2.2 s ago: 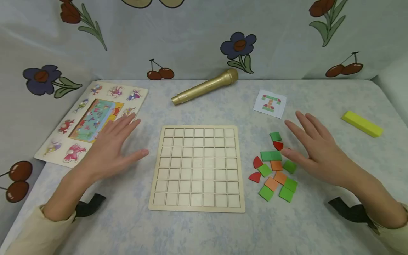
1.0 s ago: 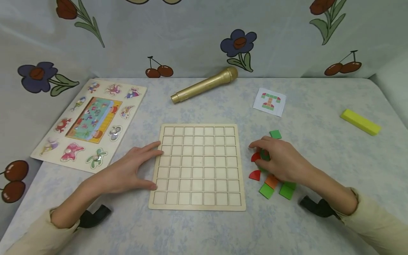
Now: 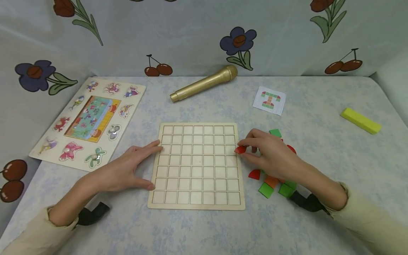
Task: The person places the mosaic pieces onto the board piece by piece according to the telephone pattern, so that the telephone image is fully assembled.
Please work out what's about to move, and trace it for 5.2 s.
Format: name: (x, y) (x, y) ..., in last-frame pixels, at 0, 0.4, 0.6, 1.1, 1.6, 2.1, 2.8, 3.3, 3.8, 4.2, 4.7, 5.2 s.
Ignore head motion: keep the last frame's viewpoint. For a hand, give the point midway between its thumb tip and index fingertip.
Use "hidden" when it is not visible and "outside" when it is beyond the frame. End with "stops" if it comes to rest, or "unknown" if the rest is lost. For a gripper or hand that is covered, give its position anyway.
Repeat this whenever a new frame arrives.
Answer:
wooden grid board: (197, 165) (197, 165) (197, 165) (197, 165) (197, 165) (197, 165) (197, 165) (200, 165) (206, 165) stops
red quarter-circle tile: (240, 150) (208, 141) (187, 138) (175, 137) (176, 139) (175, 139) (177, 139) (188, 136) stops
right hand: (242, 153) (211, 142) (190, 137) (175, 134) (178, 138) (178, 140) (181, 140) (203, 133) (257, 148) (273, 159) (269, 169) (268, 170)

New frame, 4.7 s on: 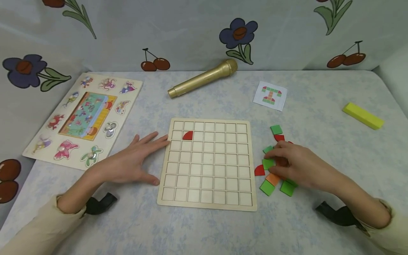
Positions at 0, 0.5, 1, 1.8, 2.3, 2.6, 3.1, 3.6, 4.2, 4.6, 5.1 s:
lime green square tile: (268, 164) (268, 163) (265, 159) (201, 143) (185, 143) (186, 145) (186, 145) (186, 145) stops
right hand: (270, 167) (269, 168) (265, 163) (201, 146) (184, 147) (186, 147) (188, 146) (188, 145) (228, 142) (268, 143) (274, 149)

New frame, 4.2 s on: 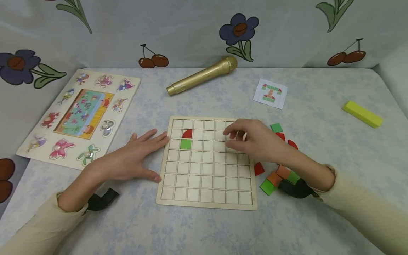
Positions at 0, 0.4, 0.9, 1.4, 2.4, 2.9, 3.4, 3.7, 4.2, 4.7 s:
teal green square tile: (268, 148) (268, 148) (268, 148) (268, 149) (212, 135) (202, 133) stops
right hand: (228, 141) (269, 142) (275, 148) (273, 152) (218, 138) (207, 135) (207, 135) (207, 136) (227, 140) (273, 141)

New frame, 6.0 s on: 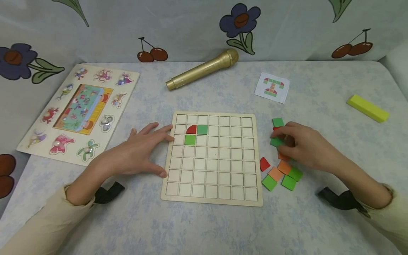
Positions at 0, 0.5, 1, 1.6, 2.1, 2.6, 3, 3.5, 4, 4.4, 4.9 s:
teal green square tile: (277, 142) (275, 141) (249, 131) (213, 130) stops
right hand: (279, 144) (276, 144) (252, 133) (214, 130) (215, 128) (214, 131) (215, 130) (218, 129) (257, 120) (284, 121) (281, 123)

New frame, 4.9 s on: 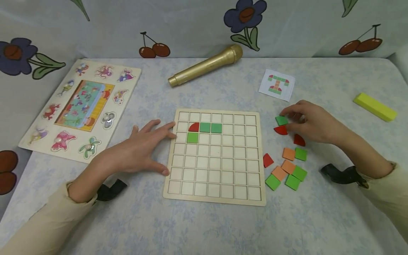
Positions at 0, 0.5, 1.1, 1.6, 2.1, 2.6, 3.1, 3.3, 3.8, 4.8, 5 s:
teal green square tile: (282, 120) (282, 122) (254, 121) (229, 127) stops
right hand: (286, 122) (287, 124) (258, 124) (234, 130) (232, 131) (233, 130) (257, 130) (272, 132) (284, 138) (278, 140) (279, 139)

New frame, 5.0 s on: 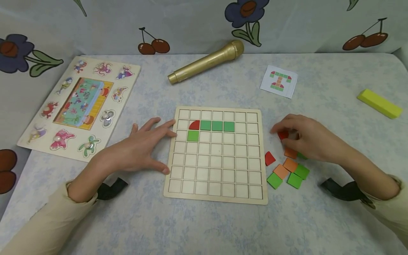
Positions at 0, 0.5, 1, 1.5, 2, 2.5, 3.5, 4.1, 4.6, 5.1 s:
red quarter-circle tile: (283, 134) (282, 135) (258, 129) (241, 127) stops
lime green square tile: (302, 156) (302, 156) (302, 156) (302, 156) (302, 156) (302, 156) (302, 156) (306, 152) (305, 151) (268, 141)
right hand: (281, 137) (282, 135) (258, 129) (242, 125) (242, 126) (243, 129) (291, 154) (305, 156) (307, 154) (271, 145)

